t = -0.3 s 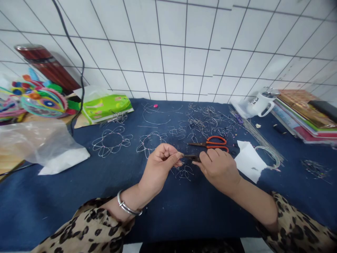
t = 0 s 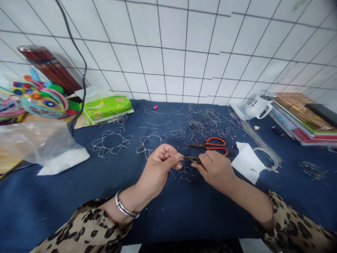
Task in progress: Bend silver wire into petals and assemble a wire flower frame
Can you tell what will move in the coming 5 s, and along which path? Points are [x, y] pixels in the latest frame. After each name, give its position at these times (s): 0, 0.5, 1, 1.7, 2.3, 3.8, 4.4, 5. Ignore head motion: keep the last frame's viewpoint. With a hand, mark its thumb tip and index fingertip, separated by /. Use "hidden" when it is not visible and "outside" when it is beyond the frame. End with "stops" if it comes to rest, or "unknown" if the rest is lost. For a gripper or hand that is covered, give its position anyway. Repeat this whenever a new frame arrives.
yellow-handled pliers: [197, 160] [197, 162] [193, 167] [193, 167] [193, 167] [195, 169] [194, 168] [199, 165]
short silver wire piece: [180, 156] [179, 156] [180, 154] [180, 154] [181, 155] [177, 156] [177, 153] [190, 168]
left hand: [181, 155]/[177, 155] [180, 155]/[176, 155] [177, 158]/[177, 153] [178, 159]/[179, 154] [178, 158]/[181, 155] [182, 156]/[177, 155] [177, 153]/[178, 155] [189, 168]/[190, 171]
right hand: [194, 165]/[202, 164] [192, 166]/[199, 169] [190, 170]/[192, 182] [190, 170]/[193, 183] [190, 169]/[194, 184] [189, 173]/[199, 179] [190, 172]/[201, 180] [191, 171]/[193, 174]

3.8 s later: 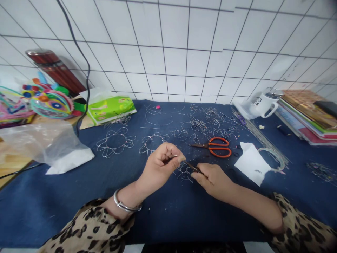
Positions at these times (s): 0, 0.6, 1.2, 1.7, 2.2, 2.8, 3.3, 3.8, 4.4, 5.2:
yellow-handled pliers: [197, 169] [197, 169] [202, 166] [204, 163] [203, 165] [205, 161] [193, 179] stops
short silver wire piece: [179, 157] [178, 153] [192, 169] [192, 165] [192, 165] [191, 160] [181, 152] [183, 155] stops
left hand: [184, 157]/[179, 156] [179, 153]/[180, 156] [191, 169]/[193, 172] [190, 162]/[191, 166] [190, 163]/[189, 169] [187, 158]/[187, 163] [178, 151]/[179, 153] [179, 154]/[181, 155] stops
right hand: [192, 174]/[201, 180] [192, 173]/[203, 181] [193, 172]/[195, 175] [196, 169]/[199, 173] [195, 172]/[197, 176] [196, 165]/[198, 172] [191, 176]/[190, 197] [192, 177]/[191, 200] [191, 177]/[191, 197] [192, 176]/[194, 197]

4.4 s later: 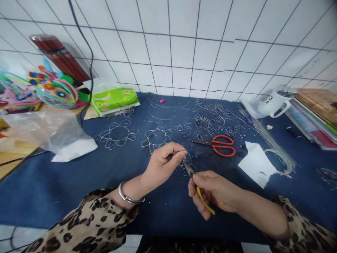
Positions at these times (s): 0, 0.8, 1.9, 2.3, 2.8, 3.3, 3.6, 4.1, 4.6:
right hand: [193, 175]/[192, 195] [194, 174]/[195, 196] [195, 174]/[195, 196] [196, 174]/[195, 196] [195, 175]/[197, 197] [195, 174]/[196, 197] [195, 175]/[197, 197] [192, 181]/[196, 202] [194, 176]/[195, 200]

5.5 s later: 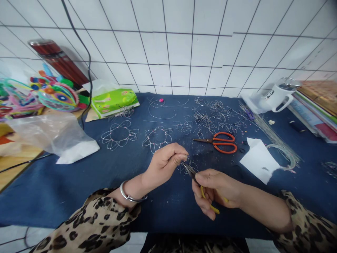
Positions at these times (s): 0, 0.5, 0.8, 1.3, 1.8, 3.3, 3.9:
yellow-handled pliers: [195, 176] [196, 177] [196, 177] [196, 176] [195, 178] [195, 177] [209, 161]
left hand: [183, 155]/[187, 158] [184, 156]/[186, 158] [184, 155]/[186, 157] [184, 155]/[186, 158] [183, 152]/[184, 154] [183, 151]/[182, 154] [189, 159]/[189, 162]
right hand: [196, 175]/[199, 197] [196, 175]/[199, 197] [196, 175]/[199, 197] [195, 175]/[199, 196] [190, 178]/[196, 197] [192, 181]/[197, 193] [197, 169]/[200, 168]

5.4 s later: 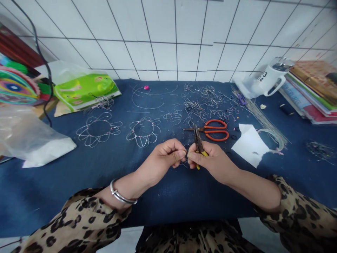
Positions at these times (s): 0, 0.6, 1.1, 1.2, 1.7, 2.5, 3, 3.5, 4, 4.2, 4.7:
yellow-handled pliers: [200, 146] [200, 145] [195, 150] [195, 150] [193, 152] [193, 151] [193, 152] stops
short silver wire piece: [187, 151] [187, 149] [170, 136] [169, 137] [174, 141] [176, 139] [177, 141] [172, 140] [176, 141] stops
left hand: [186, 152]/[184, 155] [186, 150]/[183, 154] [169, 136]/[166, 143] [170, 136]/[166, 144] [173, 140]/[170, 147] [174, 140]/[170, 147] [174, 141]/[170, 147] [171, 139]/[167, 146] [174, 141]/[171, 148] [174, 141]/[171, 148] [174, 144]/[172, 150]
right hand: [189, 154]/[192, 157] [189, 151]/[192, 154] [189, 156]/[196, 153] [190, 155]/[196, 151] [191, 156]/[196, 147] [190, 156]/[197, 149] [189, 156]/[198, 152] [189, 156]/[198, 151] [188, 157]/[198, 152] [189, 156]/[198, 153] [187, 157]/[198, 158]

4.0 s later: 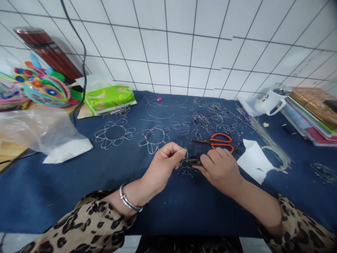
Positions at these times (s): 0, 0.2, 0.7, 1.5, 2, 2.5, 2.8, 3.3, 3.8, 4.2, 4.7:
left hand: [186, 151]/[182, 157] [186, 151]/[182, 157] [186, 153]/[183, 158] [185, 151]/[182, 156] [182, 146]/[180, 150] [184, 149]/[181, 153] [182, 147]/[181, 151] [182, 147]/[180, 151] [183, 148]/[180, 152] [184, 149]/[181, 153] [185, 149]/[182, 153]
right hand: [196, 167]/[205, 163] [196, 167]/[205, 164] [195, 167]/[205, 168] [193, 170]/[202, 173] [198, 162]/[207, 161] [198, 162]/[208, 162] [199, 162]/[208, 160] [203, 160]/[206, 153] [201, 161]/[208, 157] [200, 163]/[208, 162] [198, 165]/[209, 169]

